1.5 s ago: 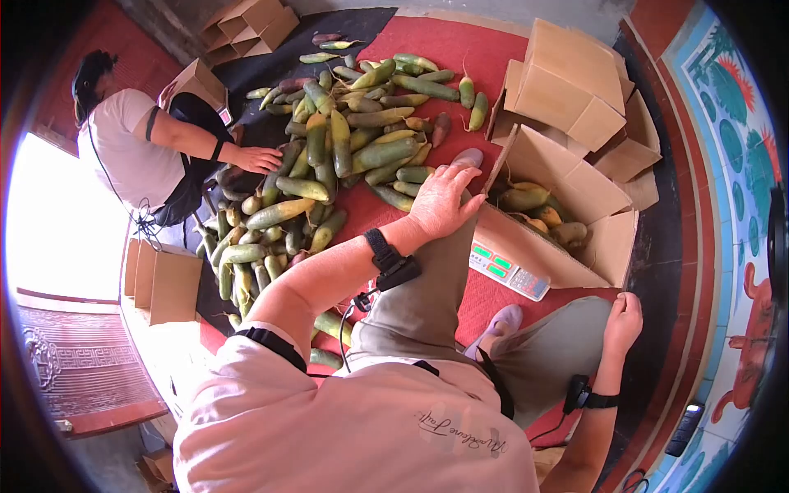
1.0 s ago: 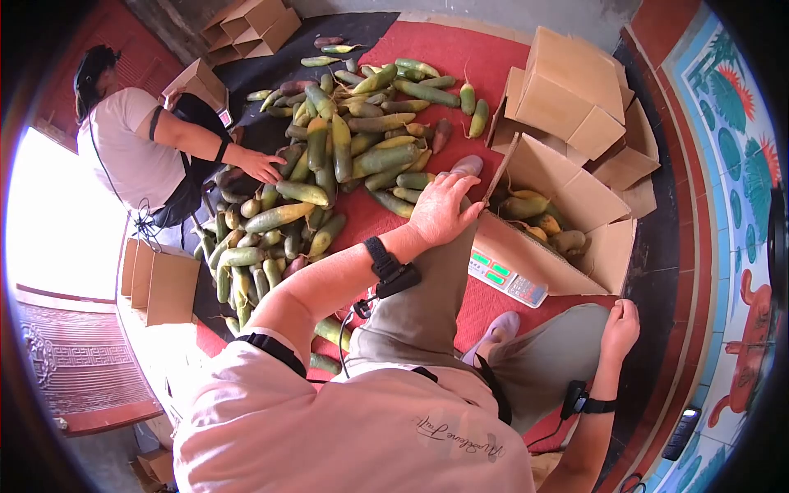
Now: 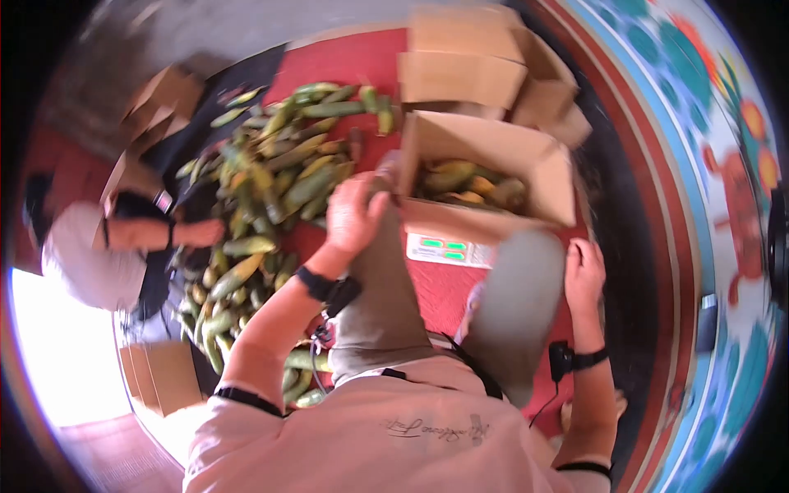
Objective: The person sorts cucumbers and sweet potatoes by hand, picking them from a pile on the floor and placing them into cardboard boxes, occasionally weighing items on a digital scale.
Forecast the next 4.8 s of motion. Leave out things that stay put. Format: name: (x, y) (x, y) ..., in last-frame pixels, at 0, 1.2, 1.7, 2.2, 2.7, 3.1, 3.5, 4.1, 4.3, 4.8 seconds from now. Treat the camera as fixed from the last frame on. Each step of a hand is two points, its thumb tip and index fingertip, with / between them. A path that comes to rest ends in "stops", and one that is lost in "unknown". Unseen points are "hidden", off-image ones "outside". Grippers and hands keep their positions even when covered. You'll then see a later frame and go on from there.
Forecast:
left hand: (382, 197)/(376, 176) (388, 192)/(384, 174) (402, 194)/(396, 175) (396, 188)/(386, 174) (400, 176)/(386, 175) (406, 177)/(388, 176) (398, 173)/(378, 175) (389, 172)/(374, 168) (392, 171)/(377, 166) (396, 181)/(386, 175)
right hand: (576, 247)/(578, 243) (520, 438)/(521, 439) (515, 444)/(513, 445) (507, 444)/(508, 446) (515, 447)/(512, 448) (528, 447)/(525, 449) (538, 448)/(537, 450) (525, 488)/(522, 490) (518, 471)/(514, 473) (501, 480)/(498, 482)

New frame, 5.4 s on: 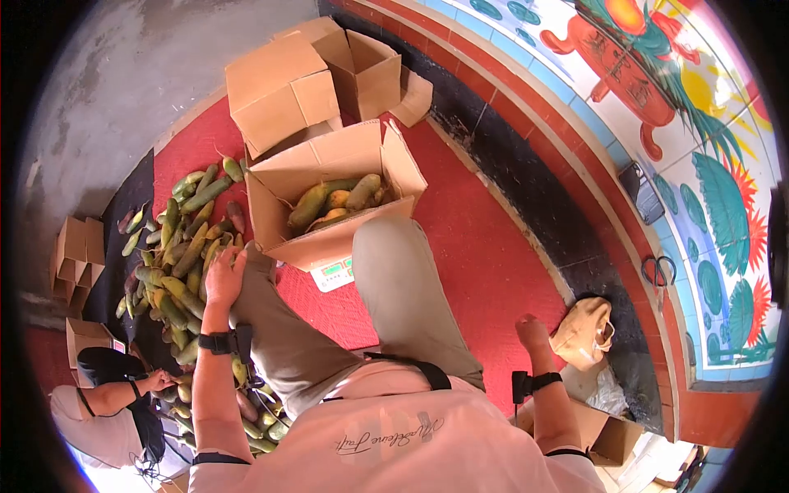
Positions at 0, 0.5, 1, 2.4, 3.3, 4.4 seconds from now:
large pale green radish: hidden hidden hidden hidden (195, 353) (173, 280)
left hand: (243, 253)/(237, 249) (245, 254)/(239, 249) (246, 253)/(241, 251) (197, 332)/(196, 328) (221, 342)/(220, 345) (182, 299)/(190, 293)
right hand: (521, 320)/(524, 321) (500, 301)/(502, 305) (489, 292)/(493, 296) (424, 192)/(425, 187) (404, 201)/(401, 196) (414, 199)/(409, 196)

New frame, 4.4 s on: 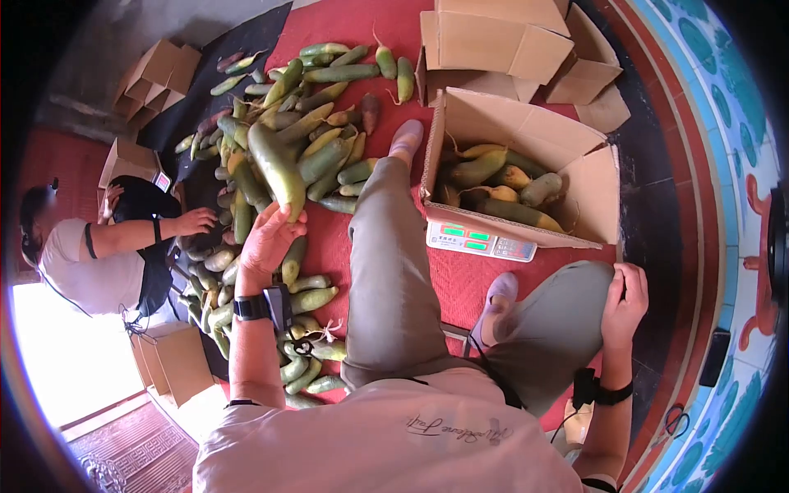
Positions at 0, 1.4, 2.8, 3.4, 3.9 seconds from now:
large pale green radish: (277, 169) (507, 172) stops
left hand: (282, 204)/(296, 199) (291, 290)/(298, 293) (336, 292)/(332, 289) (339, 294)/(339, 296) (343, 286)/(343, 288)

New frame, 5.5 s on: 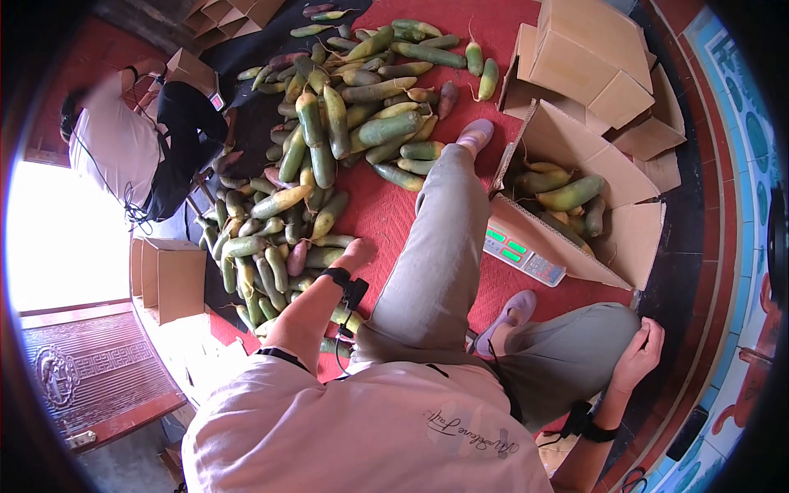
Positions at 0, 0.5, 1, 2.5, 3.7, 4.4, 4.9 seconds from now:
left hand: (376, 257)/(374, 257) (376, 259)/(373, 258) (378, 255)/(376, 256) (385, 164)/(387, 159) (355, 227)/(355, 224) (388, 168)/(392, 171) (386, 205)/(387, 200)

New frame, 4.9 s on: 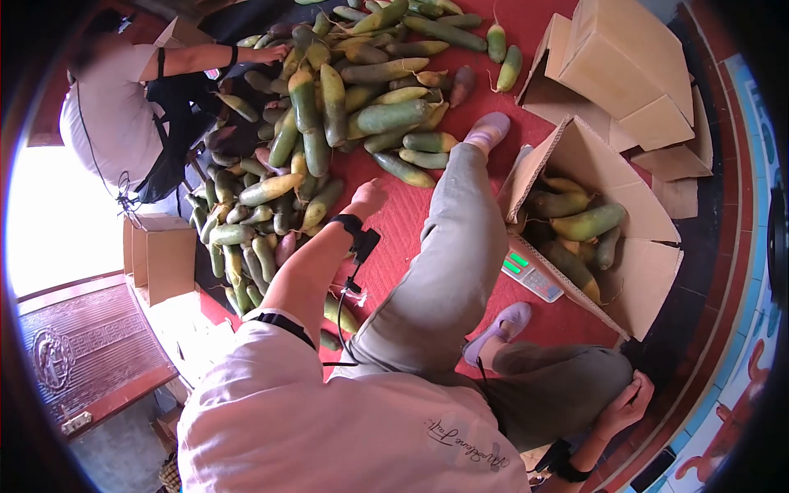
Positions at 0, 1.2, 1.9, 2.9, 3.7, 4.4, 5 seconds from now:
slim dark green radish with yellow tip: (403, 170) (367, 176) (356, 202) stops
green and yellow radish with dark blemish: (322, 203) (322, 203) (323, 202) (331, 207) (589, 208) (554, 172) (557, 166)
left hand: (383, 197)/(385, 190) (395, 216)/(394, 203) (314, 231)/(306, 221) (315, 206)/(316, 207) (657, 190)/(649, 203) (544, 205)/(533, 201) (343, 181)/(339, 178)
right hand: (640, 381)/(639, 373) (643, 376)/(642, 369) (641, 377)/(641, 370) (638, 385)/(639, 377) (635, 402)/(636, 397) (635, 402)/(635, 395) (634, 397)/(635, 389)

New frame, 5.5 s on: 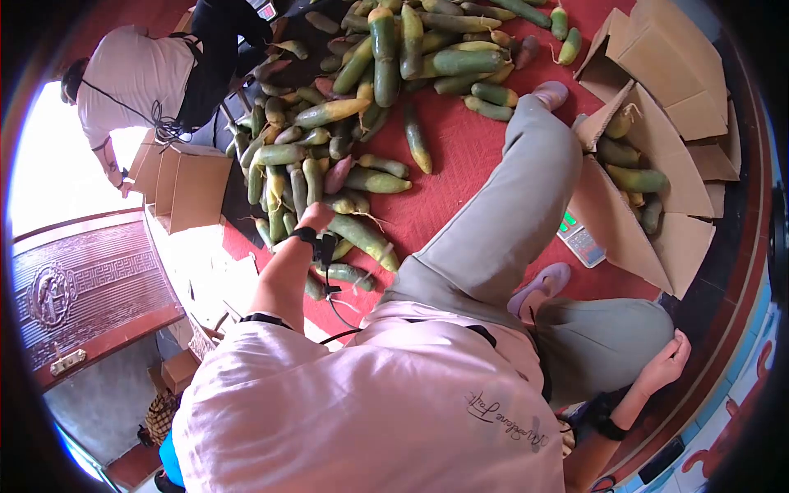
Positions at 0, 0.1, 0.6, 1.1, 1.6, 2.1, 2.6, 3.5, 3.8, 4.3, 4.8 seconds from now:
medium olive green radish: (313, 180) (313, 180) (311, 168) (333, 154) (514, 40) (654, 238) stops
left hand: (330, 214)/(329, 217) (330, 221)/(329, 226) (318, 175)/(305, 170) (336, 166)/(323, 165) (554, 67)/(543, 37) (691, 222)/(699, 198) (545, 81)/(535, 85) (450, 117)/(463, 114) (394, 122)/(392, 130) (331, 175)/(325, 177) (337, 162)/(329, 160)

